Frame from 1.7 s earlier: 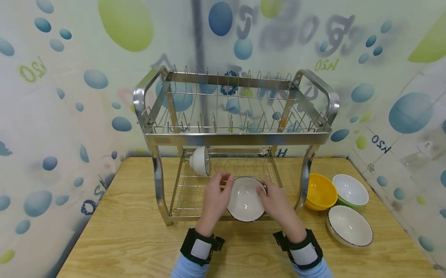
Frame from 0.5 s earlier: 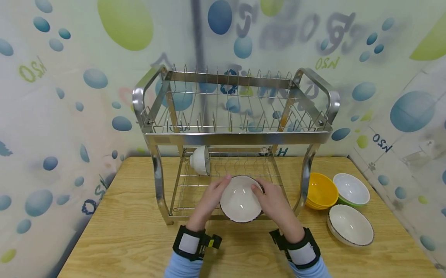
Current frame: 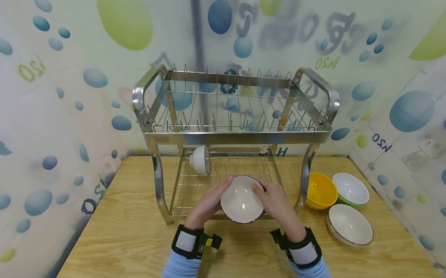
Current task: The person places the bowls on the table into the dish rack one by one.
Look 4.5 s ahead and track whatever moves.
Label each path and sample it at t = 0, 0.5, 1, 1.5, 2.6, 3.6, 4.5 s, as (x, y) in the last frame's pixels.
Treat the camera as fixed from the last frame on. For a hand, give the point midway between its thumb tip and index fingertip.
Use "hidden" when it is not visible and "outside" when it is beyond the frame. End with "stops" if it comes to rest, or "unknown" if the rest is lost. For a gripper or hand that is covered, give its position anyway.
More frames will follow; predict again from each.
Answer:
white bowl with dark rim: (242, 199) (242, 198) (240, 197) (234, 189) (225, 185) (221, 182) (216, 163)
left hand: (232, 182) (231, 181) (229, 180) (220, 176) (210, 171) (203, 170) (201, 148)
right hand: (248, 183) (247, 183) (247, 181) (263, 178) (298, 185) (295, 191) (295, 191)

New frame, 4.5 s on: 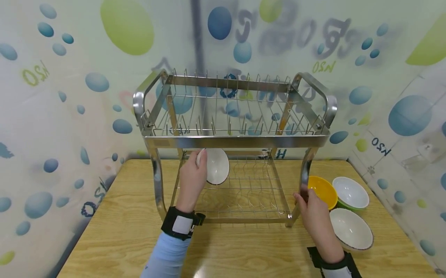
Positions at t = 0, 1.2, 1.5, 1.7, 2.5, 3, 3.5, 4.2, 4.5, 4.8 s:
white bowl with dark rim: (215, 166) (223, 156) (224, 155) (224, 155) (225, 155) (223, 156) stops
left hand: (200, 151) (220, 153) stops

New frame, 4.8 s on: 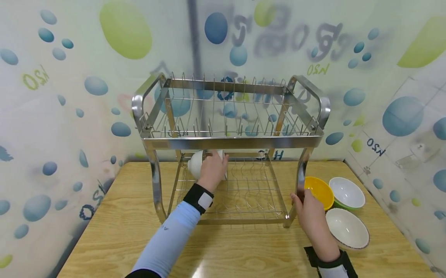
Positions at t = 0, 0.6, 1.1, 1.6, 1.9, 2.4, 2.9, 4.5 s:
left hand: (217, 154) (225, 160) (228, 175) (219, 183) (214, 186) (206, 186) (200, 186) (187, 184)
right hand: (291, 195) (291, 193) (290, 192) (299, 193) (305, 193) (312, 200) (326, 205) (353, 227)

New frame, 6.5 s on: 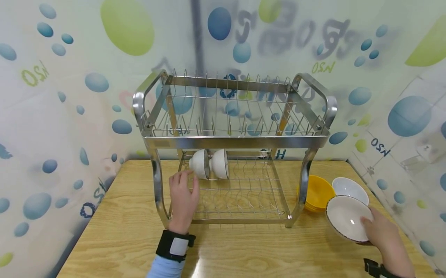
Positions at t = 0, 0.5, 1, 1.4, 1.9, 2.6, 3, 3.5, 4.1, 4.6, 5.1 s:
white bowl with colorful pattern: hidden (343, 219) (331, 220) (319, 221) (301, 221) (276, 216) (265, 212) (253, 207) (245, 208) stops
left hand: (191, 175) (197, 173) (206, 175) (213, 177) (218, 180) (222, 183) (225, 183) (229, 184) (231, 186) (232, 190) (233, 192)

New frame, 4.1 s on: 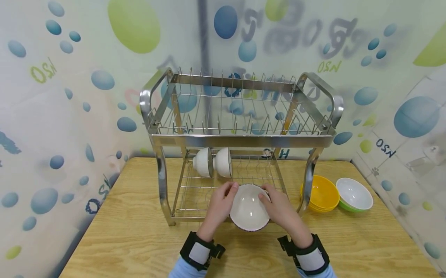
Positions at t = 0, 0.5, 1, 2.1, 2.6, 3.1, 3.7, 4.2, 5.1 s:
white bowl with colorful pattern: (249, 207) (248, 208) (248, 208) (241, 197) (239, 196) (238, 196) (237, 190) (237, 174) hidden
left hand: (235, 184) (236, 188) (237, 191) (226, 183) (224, 182) (223, 181) (221, 175) (225, 159) (244, 151)
right hand: (255, 192) (252, 192) (252, 192) (280, 194) (302, 200) (296, 203) stops

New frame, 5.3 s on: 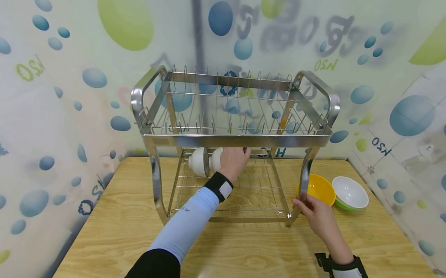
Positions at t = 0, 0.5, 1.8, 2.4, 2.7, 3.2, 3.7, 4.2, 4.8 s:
left hand: (241, 152) (244, 155) (242, 155) (242, 157) (242, 159) (238, 156) (242, 167) (242, 172) (228, 182)
right hand: (291, 202) (291, 203) (291, 203) (290, 203) (290, 203) (290, 203) (290, 200) (306, 185) (320, 189)

